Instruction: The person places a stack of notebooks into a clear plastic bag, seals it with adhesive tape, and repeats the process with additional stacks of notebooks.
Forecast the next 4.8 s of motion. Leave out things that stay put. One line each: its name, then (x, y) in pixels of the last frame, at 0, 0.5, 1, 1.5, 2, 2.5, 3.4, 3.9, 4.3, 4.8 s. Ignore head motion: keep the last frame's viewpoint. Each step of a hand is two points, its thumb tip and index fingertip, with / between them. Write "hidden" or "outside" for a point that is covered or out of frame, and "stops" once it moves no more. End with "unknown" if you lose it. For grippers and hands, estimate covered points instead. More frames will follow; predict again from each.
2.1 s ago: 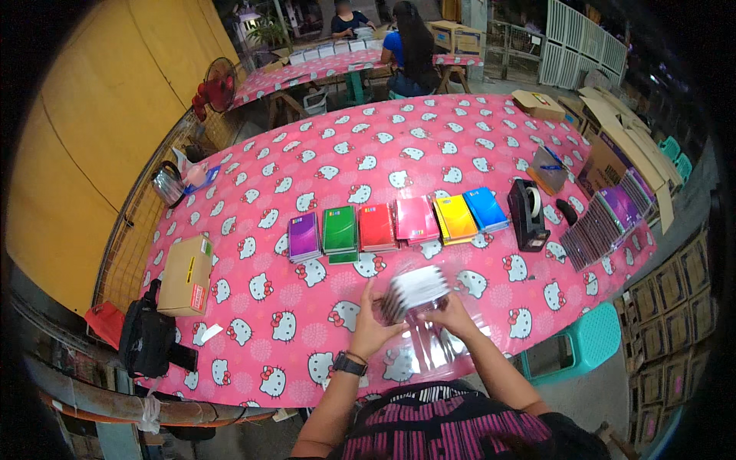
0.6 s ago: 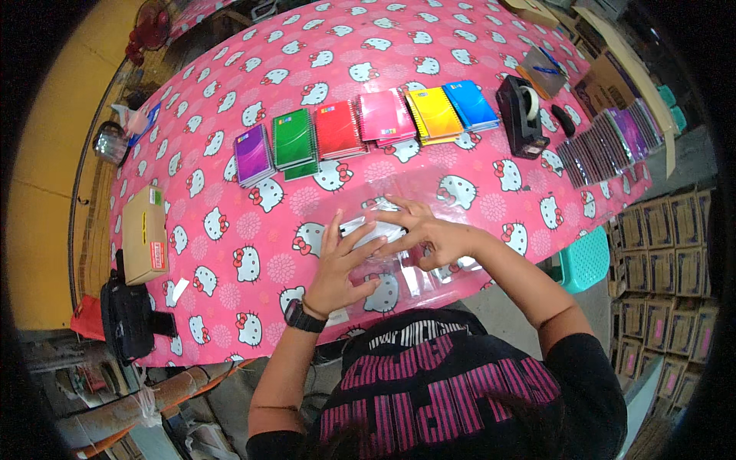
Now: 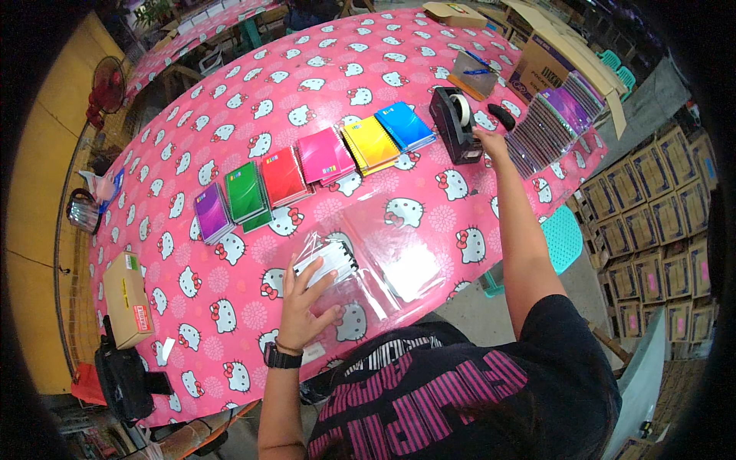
left hand: (334, 309)/(334, 274) (337, 307)/(335, 274) (342, 312)/(326, 266) (330, 290)/(305, 257) (328, 285)/(328, 266) (306, 274)/(292, 251) (303, 256)/(296, 249) (310, 262)/(305, 249) (331, 297)/(305, 256) (314, 279)/(309, 264)
right hand: (475, 131)/(479, 138) (437, 166)/(437, 172) (326, 268)/(337, 241) (338, 296)/(336, 281) (331, 277)/(333, 263) (324, 282)/(320, 265) (327, 251)/(322, 243) (323, 267)/(311, 243) (340, 309)/(313, 267) (323, 284)/(329, 268)

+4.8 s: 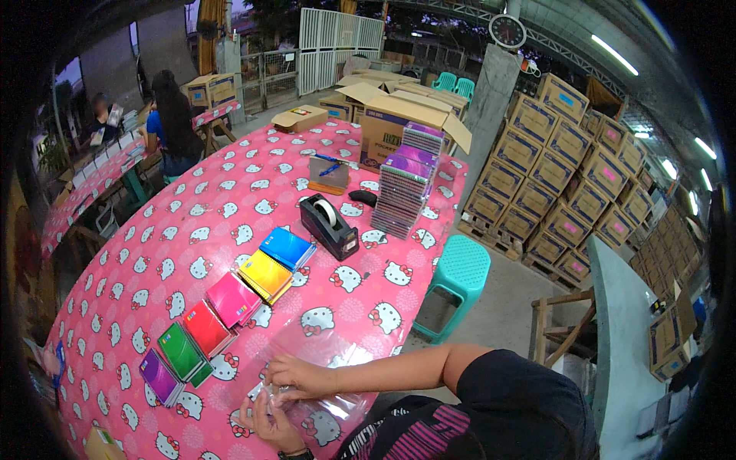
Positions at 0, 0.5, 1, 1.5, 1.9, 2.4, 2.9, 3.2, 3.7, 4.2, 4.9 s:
stack of notebooks in a clear plastic bag: (271, 400) (280, 398) (273, 397) (274, 396) (277, 391) (278, 396) (310, 334) (382, 265) (412, 131) (417, 143) (417, 143)
left hand: (271, 404)/(261, 394) (304, 403)/(274, 394) (307, 409)/(278, 390) (308, 409)/(279, 388) (314, 406)/(281, 383) (306, 411)/(264, 399) (312, 332)/(284, 326) (379, 295)/(361, 273) (291, 356)/(277, 347) (300, 404)/(271, 395) (260, 425)/(242, 416)
right hand: (280, 404)/(278, 390) (259, 391)/(256, 382) (370, 224)/(371, 221) (354, 241)/(354, 245) (273, 358)/(279, 357) (285, 377)/(290, 374) (333, 359)/(324, 312) (389, 300)/(396, 236) (415, 149)/(414, 118) (360, 206)/(352, 192) (177, 401)/(165, 397)

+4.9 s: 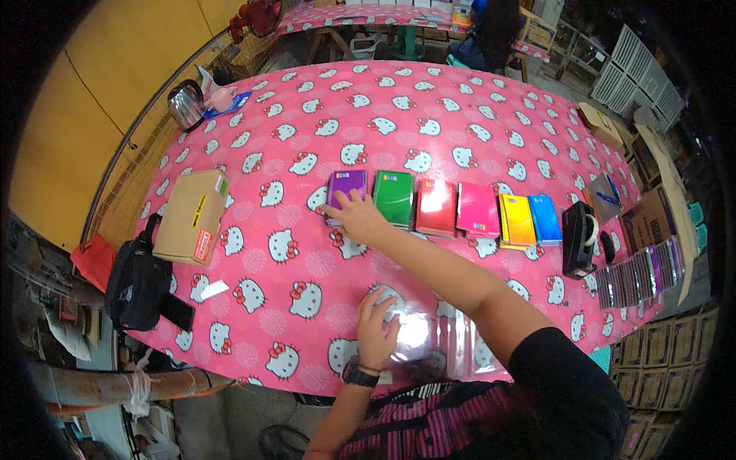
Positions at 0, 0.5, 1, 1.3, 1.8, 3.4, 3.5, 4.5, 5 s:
purple spiral notebooks: (347, 187) (344, 190) (316, 194) (364, 279) (419, 300) (415, 271) (416, 269) (423, 264) hidden
green spiral notebooks: (393, 197) (393, 197) (393, 197) (393, 197) (392, 195) (423, 301) (424, 300) (441, 299) (440, 291)
red spiral notebooks: (436, 206) (436, 206) (436, 206) (436, 206) (436, 206) (433, 202) (434, 202) (418, 299) (392, 289)
pink spiral notebooks: (478, 208) (478, 208) (478, 208) (478, 208) (478, 208) (478, 208) (478, 208) (481, 205) (417, 293)
left hand: (396, 317)/(394, 298) (344, 271)/(332, 254) (312, 268)/(315, 255) (362, 279)/(360, 268) (412, 298)/(414, 286) stops
right hand: (342, 226)/(334, 213) (339, 223)/(332, 211) (342, 211)/(341, 199) (375, 221)/(379, 198) (374, 215)/(366, 209) (430, 227)/(424, 216) (430, 228)/(426, 218) (464, 226)/(471, 212) (443, 307)/(448, 295)

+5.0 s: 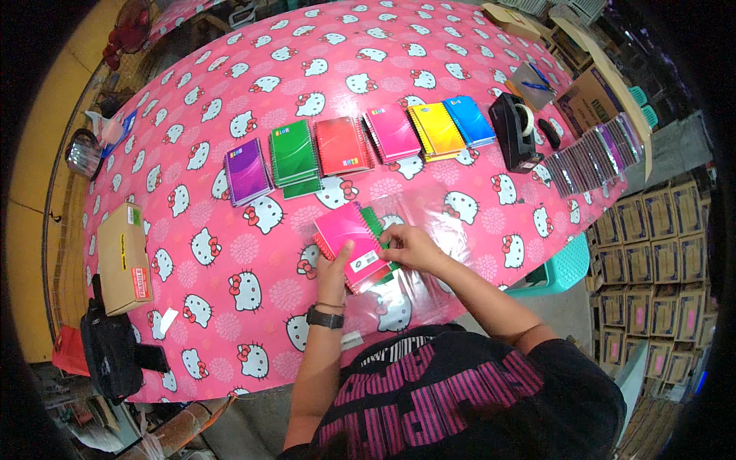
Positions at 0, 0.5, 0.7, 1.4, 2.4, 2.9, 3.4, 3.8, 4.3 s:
pink spiral notebooks: (351, 242) (352, 240) (356, 241) (364, 215) (348, 209) hidden hidden hidden hidden
yellow spiral notebooks: (436, 128) (427, 124) (433, 121) (357, 252) (369, 223) hidden hidden hidden hidden
blue spiral notebooks: (469, 120) (469, 120) (469, 120) (471, 117) (362, 265) (385, 282) (376, 278) (388, 262) (379, 259)
left hand: (350, 245)/(345, 235) (353, 246)/(347, 232) (349, 246)/(342, 233) (344, 251)/(341, 239) (353, 252)/(340, 232) (390, 287)/(352, 241) (381, 277)/(351, 248) (381, 250)/(371, 245) (361, 259)/(348, 256)
right hand: (386, 245)/(387, 231) (429, 142)/(437, 128) (450, 134)/(451, 123) (452, 135)/(463, 126) (382, 256)/(386, 215) (391, 285)/(381, 231) (406, 266)/(388, 225) (435, 205)/(437, 204) (429, 204)/(427, 201)

